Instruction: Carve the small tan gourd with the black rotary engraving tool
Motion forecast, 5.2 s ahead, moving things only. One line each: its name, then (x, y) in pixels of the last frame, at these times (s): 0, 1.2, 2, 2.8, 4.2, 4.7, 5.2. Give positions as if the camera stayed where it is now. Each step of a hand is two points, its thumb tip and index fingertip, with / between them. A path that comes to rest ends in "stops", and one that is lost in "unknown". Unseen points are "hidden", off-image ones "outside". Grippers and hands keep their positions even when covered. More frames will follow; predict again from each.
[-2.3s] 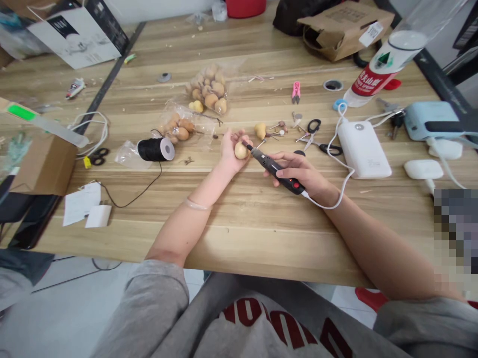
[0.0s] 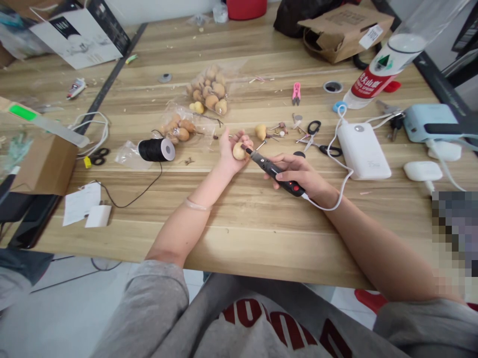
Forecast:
small tan gourd: (239, 151) (240, 151) (239, 151) (239, 152) (249, 153) (256, 161) (260, 152)
black rotary engraving tool: (277, 173) (278, 172) (277, 173) (277, 173) (280, 155) (276, 158) (284, 150)
left hand: (229, 127)/(242, 132) (230, 125)/(242, 132) (230, 125)/(243, 131) (231, 125)/(243, 132) (223, 124)/(241, 130) (249, 134)/(251, 137) (269, 154)/(270, 153)
right hand: (276, 179)/(268, 163) (276, 179)/(268, 163) (276, 180)/(268, 164) (276, 179)/(268, 162) (282, 169)/(272, 144) (276, 168)/(268, 145) (282, 159)/(280, 138)

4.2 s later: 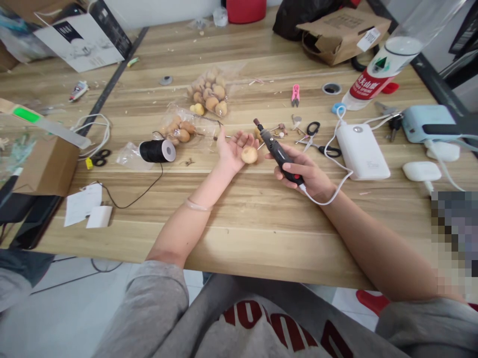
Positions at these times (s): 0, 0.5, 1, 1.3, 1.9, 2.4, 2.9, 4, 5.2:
small tan gourd: (249, 154) (256, 162) (260, 153) (264, 153) (255, 151) (259, 148) (260, 132) (253, 132) (249, 134)
black rotary engraving tool: (280, 156) (276, 159) (284, 151) (286, 150) (288, 149) (288, 150) (287, 151) (277, 159) (277, 160)
left hand: (223, 125)/(241, 132) (249, 136)/(251, 138) (269, 155)/(270, 154) (276, 155)/(269, 156) (258, 137)/(261, 146) (258, 133)/(261, 141) (254, 131)/(251, 137) (255, 137)/(253, 133) (260, 142)/(256, 137)
right hand: (282, 169)/(272, 145) (276, 169)/(268, 146) (282, 160)/(279, 139) (283, 158)/(282, 139) (285, 156)/(284, 140) (284, 157)/(284, 141) (284, 157)/(282, 142) (275, 166)/(272, 148) (276, 167)/(272, 149)

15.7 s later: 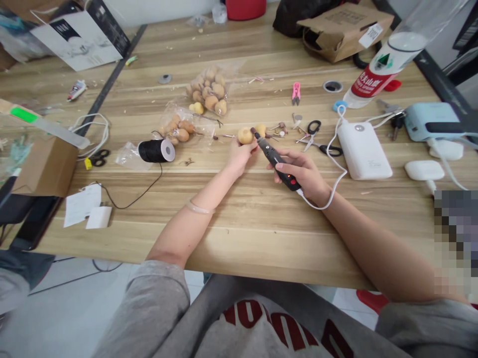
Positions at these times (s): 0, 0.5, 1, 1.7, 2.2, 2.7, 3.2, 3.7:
black rotary engraving tool: (277, 161) (286, 150) (294, 164) (314, 168) (314, 171) (304, 171) (295, 170) (306, 172)
pale bangle bracelet: (199, 208) (199, 207) (201, 203) (204, 201) (204, 199) (206, 197) (211, 195) (217, 192)
left hand: (259, 142)/(254, 137) (262, 140)/(258, 136) (266, 141)/(258, 136) (254, 133)/(250, 135) (249, 128)/(249, 135) (242, 123)/(244, 133) (248, 125)/(248, 136) (241, 124)/(250, 136)
right hand: (275, 168)/(270, 153) (286, 160)/(279, 140) (288, 170)/(279, 140) (311, 150)/(299, 140) (306, 164)/(296, 141) (297, 170)/(288, 141) (295, 175)/(289, 153) (309, 160)/(306, 151)

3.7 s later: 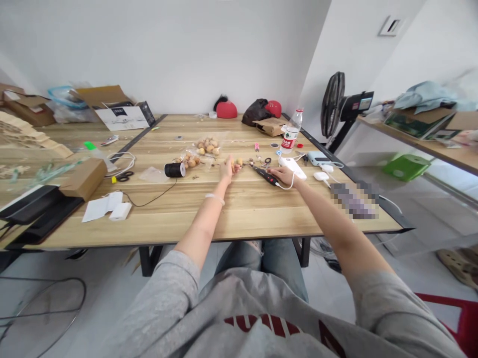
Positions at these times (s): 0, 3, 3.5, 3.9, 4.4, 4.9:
black rotary engraving tool: (267, 176) hidden (251, 158) stops
pale bangle bracelet: (214, 198) hidden hidden hidden hidden (257, 138)
right hand: (269, 173)/(267, 170) (226, 161)/(217, 152) (225, 156)/(217, 145) (235, 155)/(228, 145) (259, 152)/(266, 149) (255, 141)/(255, 139)

